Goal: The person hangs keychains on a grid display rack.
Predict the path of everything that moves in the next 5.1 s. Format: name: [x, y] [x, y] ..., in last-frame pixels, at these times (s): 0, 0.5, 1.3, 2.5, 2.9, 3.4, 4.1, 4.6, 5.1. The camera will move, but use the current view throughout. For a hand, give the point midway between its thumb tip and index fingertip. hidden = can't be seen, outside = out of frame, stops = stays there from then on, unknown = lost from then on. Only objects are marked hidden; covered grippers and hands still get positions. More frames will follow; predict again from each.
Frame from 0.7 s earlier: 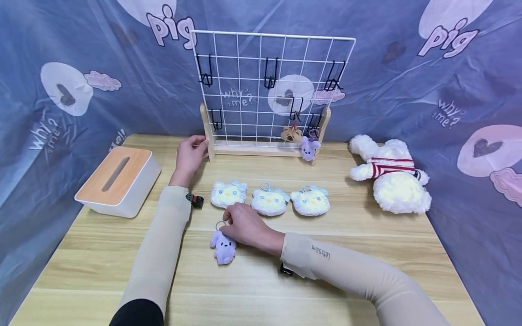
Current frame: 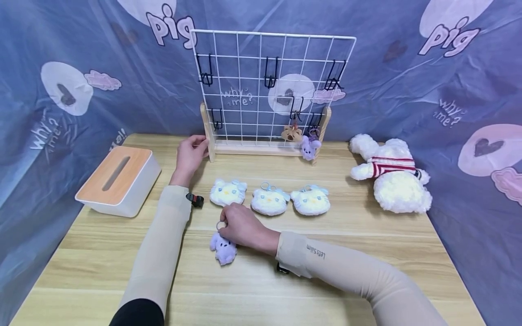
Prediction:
purple bunny plush keychain: [225, 250] [226, 250] [227, 252] [228, 236] [226, 226] [225, 209] [225, 181] [225, 165] [219, 156]
right hand: [225, 229] [226, 228] [225, 229] [225, 219] [226, 214] [226, 195] [223, 164] [223, 147] [219, 136]

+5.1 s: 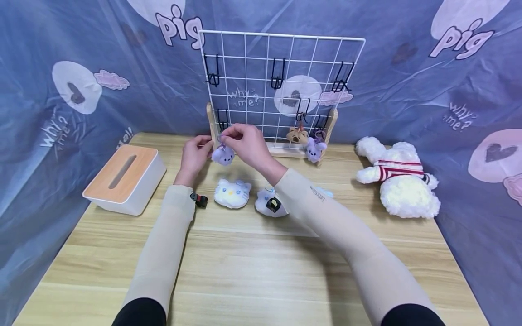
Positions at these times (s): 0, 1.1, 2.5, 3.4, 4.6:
purple bunny plush keychain: [224, 156] [224, 149] [226, 144] stops
right hand: [225, 136] [227, 129] [235, 129] [276, 149] [322, 178]

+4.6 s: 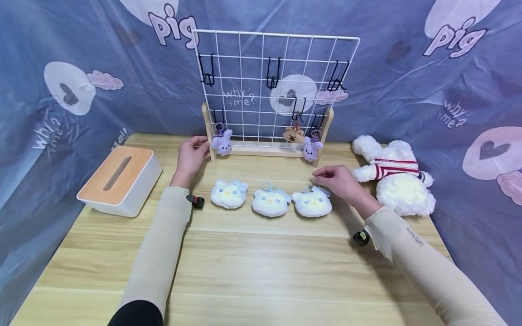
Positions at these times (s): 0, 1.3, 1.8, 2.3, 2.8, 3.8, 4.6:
white cat plush keychain: [312, 204] [311, 206] [311, 207] [310, 207] [311, 208] [311, 202] [324, 179]
right hand: [318, 177] [316, 191] [317, 191] [318, 188] [320, 183] [326, 175] [340, 156]

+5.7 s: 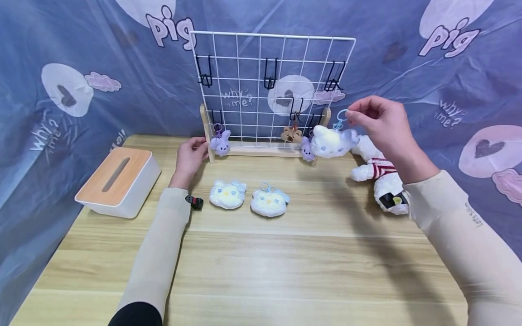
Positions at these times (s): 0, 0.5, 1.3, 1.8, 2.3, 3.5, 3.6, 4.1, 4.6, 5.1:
white cat plush keychain: [333, 142] [335, 126] [329, 117] [326, 115] stops
right hand: [354, 111] [357, 92] [349, 84] [343, 79] [344, 79] [331, 110] [326, 116] [311, 134] [299, 149] [283, 165]

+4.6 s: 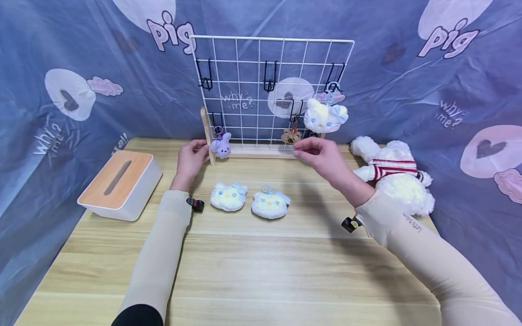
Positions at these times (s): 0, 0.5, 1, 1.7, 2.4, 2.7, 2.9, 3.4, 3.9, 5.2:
right hand: [299, 150] [284, 166] [276, 179] [270, 188] [270, 190] [271, 190] [272, 190] [272, 187] [275, 183] [277, 176]

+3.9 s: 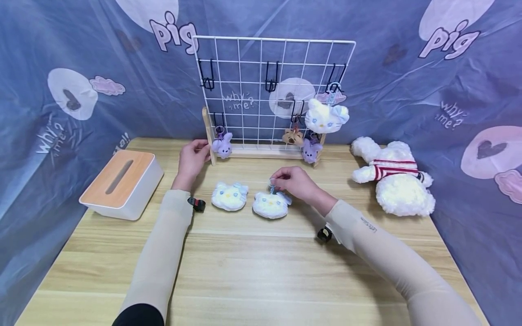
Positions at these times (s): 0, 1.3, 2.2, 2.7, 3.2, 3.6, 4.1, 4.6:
white cat plush keychain: [271, 206] [272, 201] [268, 183] [269, 171] [269, 157] [270, 146] [271, 132] [270, 122]
right hand: [276, 183] [278, 176] [274, 163] [275, 149] [277, 133] [278, 120] [279, 101] [279, 88]

